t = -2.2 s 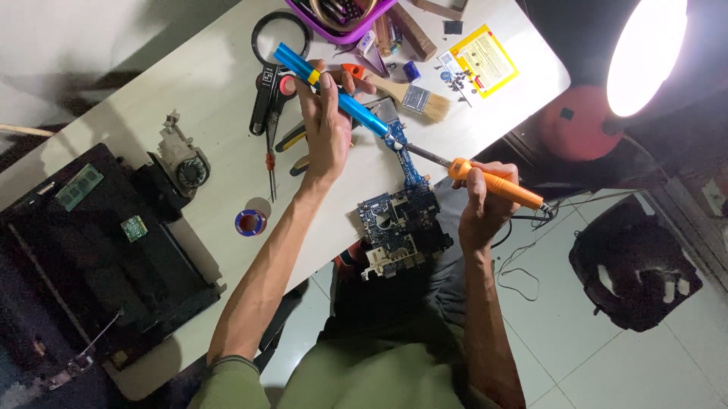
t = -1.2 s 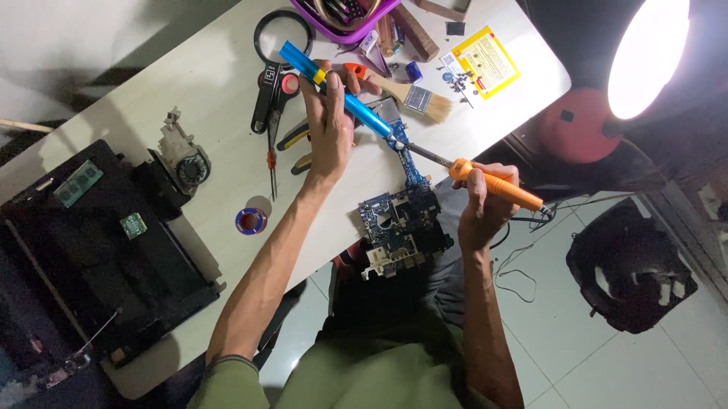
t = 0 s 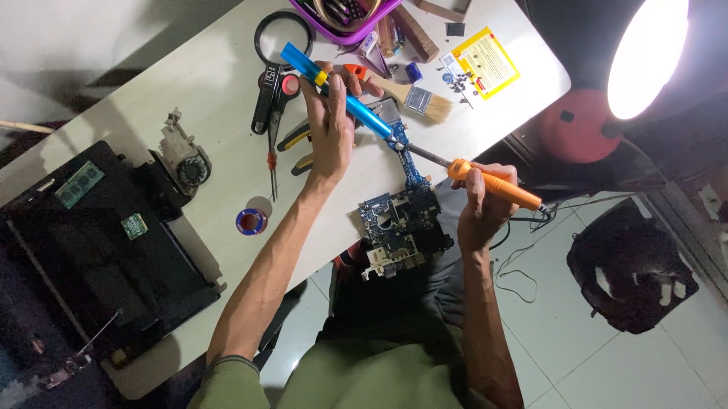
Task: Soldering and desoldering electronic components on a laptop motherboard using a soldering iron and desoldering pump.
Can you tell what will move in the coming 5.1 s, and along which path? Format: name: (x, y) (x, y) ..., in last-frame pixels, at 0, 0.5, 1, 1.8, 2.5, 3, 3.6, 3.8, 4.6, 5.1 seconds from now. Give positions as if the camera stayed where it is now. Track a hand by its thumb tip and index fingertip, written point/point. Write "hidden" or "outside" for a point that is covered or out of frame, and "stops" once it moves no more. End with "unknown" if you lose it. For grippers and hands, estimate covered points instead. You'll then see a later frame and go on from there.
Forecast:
blue desoldering pump: (337, 92) (335, 91) (335, 92) (336, 92) (337, 94) (345, 98) (278, 89) (269, 94) (268, 94) (323, 84)
orange soldering iron: (473, 175) (472, 175) (473, 175) (473, 175) (472, 175) (473, 175) (495, 178) stops
left hand: (340, 82)/(336, 63) (337, 82)/(334, 61) (336, 83)/(332, 61) (337, 84)/(333, 62) (341, 85)/(337, 65) (347, 86)/(344, 66) (197, 58)/(259, 90) (192, 56)/(246, 102) (242, 65)/(258, 60) (317, 62)/(325, 35)
right hand: (473, 170)/(475, 170) (472, 170)/(477, 170) (473, 169)/(477, 170) (471, 170)/(476, 171) (472, 170)/(475, 170) (472, 170)/(475, 170) (507, 179)/(508, 181) stops

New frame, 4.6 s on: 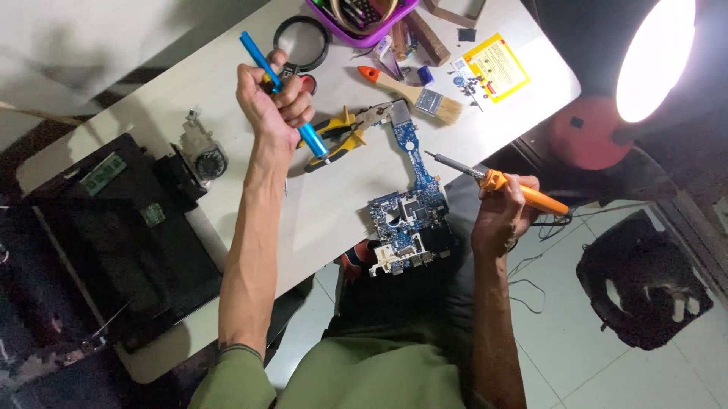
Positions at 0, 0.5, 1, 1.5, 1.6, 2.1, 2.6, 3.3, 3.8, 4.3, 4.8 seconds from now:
blue desoldering pump: (283, 97) (336, 87) (352, 92) stops
orange soldering iron: (498, 183) (500, 181) (489, 174) (484, 169) stops
left hand: (260, 68)/(276, 64) (331, 66)/(340, 41) (347, 77)/(355, 62) (343, 79)/(348, 61) (344, 79)/(347, 62) (344, 80)/(349, 62) (342, 79)/(348, 62) (343, 81)/(348, 61) (346, 83)/(344, 57) (354, 89)/(347, 61) (357, 87)/(353, 66)
right hand: (510, 184)/(512, 185) (512, 184)/(513, 184) (495, 170)/(494, 168) (490, 164)/(492, 166) stops

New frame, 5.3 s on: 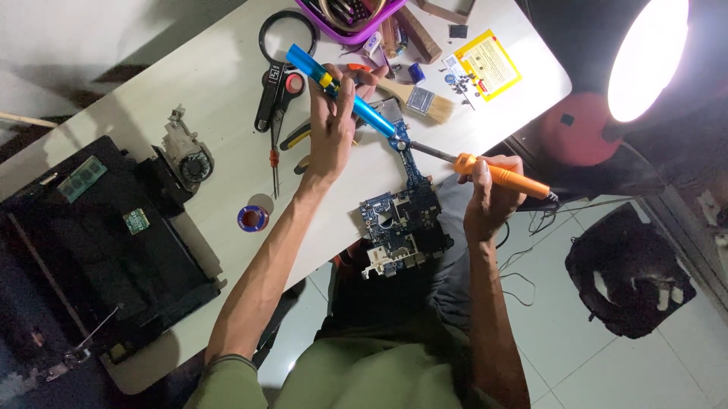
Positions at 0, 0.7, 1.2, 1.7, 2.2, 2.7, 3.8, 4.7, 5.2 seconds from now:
blue desoldering pump: (341, 92) (341, 93) (263, 93) (163, 151) (139, 142) (196, 121) (212, 132) stops
orange soldering iron: (477, 168) (476, 166) (516, 197) (510, 208) (516, 206) (511, 206) (510, 208) (523, 213) (526, 213)
tiny black electronic component: hidden hidden hidden hidden hidden hidden hidden (444, 67) (418, 90)
left hand: (352, 86)/(351, 71) (350, 86)/(344, 64) (192, 67)/(260, 99) (68, 110)/(168, 160) (108, 116)/(131, 111) (211, 95)/(192, 83) (391, 95)/(386, 91) (441, 69)/(446, 64) (436, 85)/(437, 82)
right hand: (480, 163)/(484, 166) (480, 162)/(482, 163) (526, 202)/(527, 200) (521, 213)/(520, 210) (530, 211)/(525, 208) (523, 212)/(519, 211) (524, 211)/(517, 208) (539, 216)/(543, 209) (540, 220)/(543, 211)

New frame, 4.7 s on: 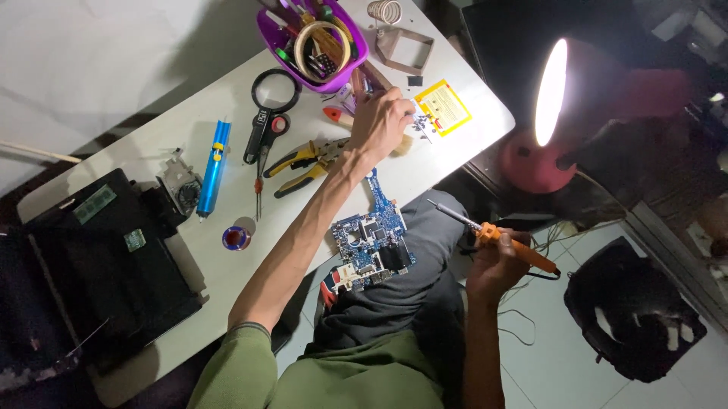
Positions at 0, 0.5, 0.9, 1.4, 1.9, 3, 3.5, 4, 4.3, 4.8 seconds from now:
orange soldering iron: (494, 235) (495, 235) (482, 233) (471, 235) (465, 234) (468, 233) (465, 231) (448, 223) (441, 225) (459, 224)
tiny black electronic component: (413, 115) (388, 133) (362, 177) (363, 178) (360, 178) (361, 177) (361, 178) hidden hidden hidden
left hand: (410, 116)/(414, 112) (402, 128)/(403, 125) (385, 179)/(383, 173) (371, 183)/(371, 172) (368, 185)/(361, 172) (374, 185)/(364, 176) (374, 185)/(364, 174) (370, 211)/(360, 202) (404, 312)/(375, 214) (380, 291)/(378, 215)
right hand: (507, 237)/(512, 231) (507, 240)/(511, 232) (495, 237)/(491, 232) (484, 238)/(478, 230) (479, 236)/(473, 228) (481, 236)/(476, 227) (479, 234)/(474, 225) (446, 241)/(456, 212) (422, 246)/(432, 228) (443, 245)/(451, 225)

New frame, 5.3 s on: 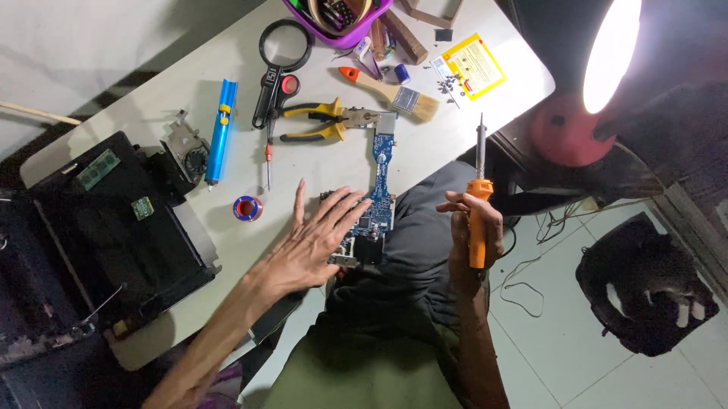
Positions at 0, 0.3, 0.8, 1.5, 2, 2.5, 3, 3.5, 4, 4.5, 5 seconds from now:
blue laptop motherboard: (363, 211) (356, 213) (353, 211) (343, 207) (330, 207) (320, 211) (310, 208) stops
left hand: (335, 259)/(368, 201) (323, 259)/(365, 205) (300, 245)/(355, 201) (325, 283)/(344, 190) (346, 243)/(349, 189) (361, 183)/(353, 169) (369, 174)/(364, 164) stops
right hand: (450, 208)/(467, 190) (456, 210)/(467, 193) (457, 223)/(469, 198) (464, 211)/(476, 194) (458, 215)/(470, 197) (460, 215)/(468, 200) (462, 214)/(472, 198) (459, 216)/(469, 198) (457, 214)/(462, 198) stops

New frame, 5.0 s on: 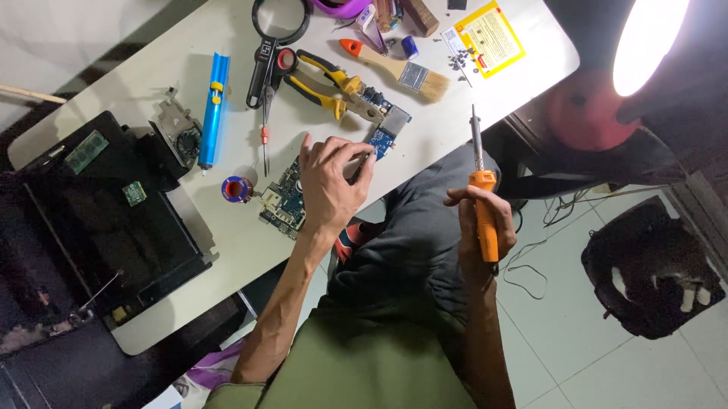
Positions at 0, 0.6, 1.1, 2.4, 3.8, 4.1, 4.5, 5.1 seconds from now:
orange soldering iron: (482, 184) (480, 184) (480, 184) (462, 184) (450, 184) (450, 185) (449, 184) (444, 187)
right hand: (463, 201)/(470, 186) (463, 202)/(470, 186) (461, 202)/(469, 186) (467, 192)/(480, 174) (451, 179)/(460, 169) (450, 180)/(459, 170) (447, 179)/(457, 170) (442, 180)/(450, 176)

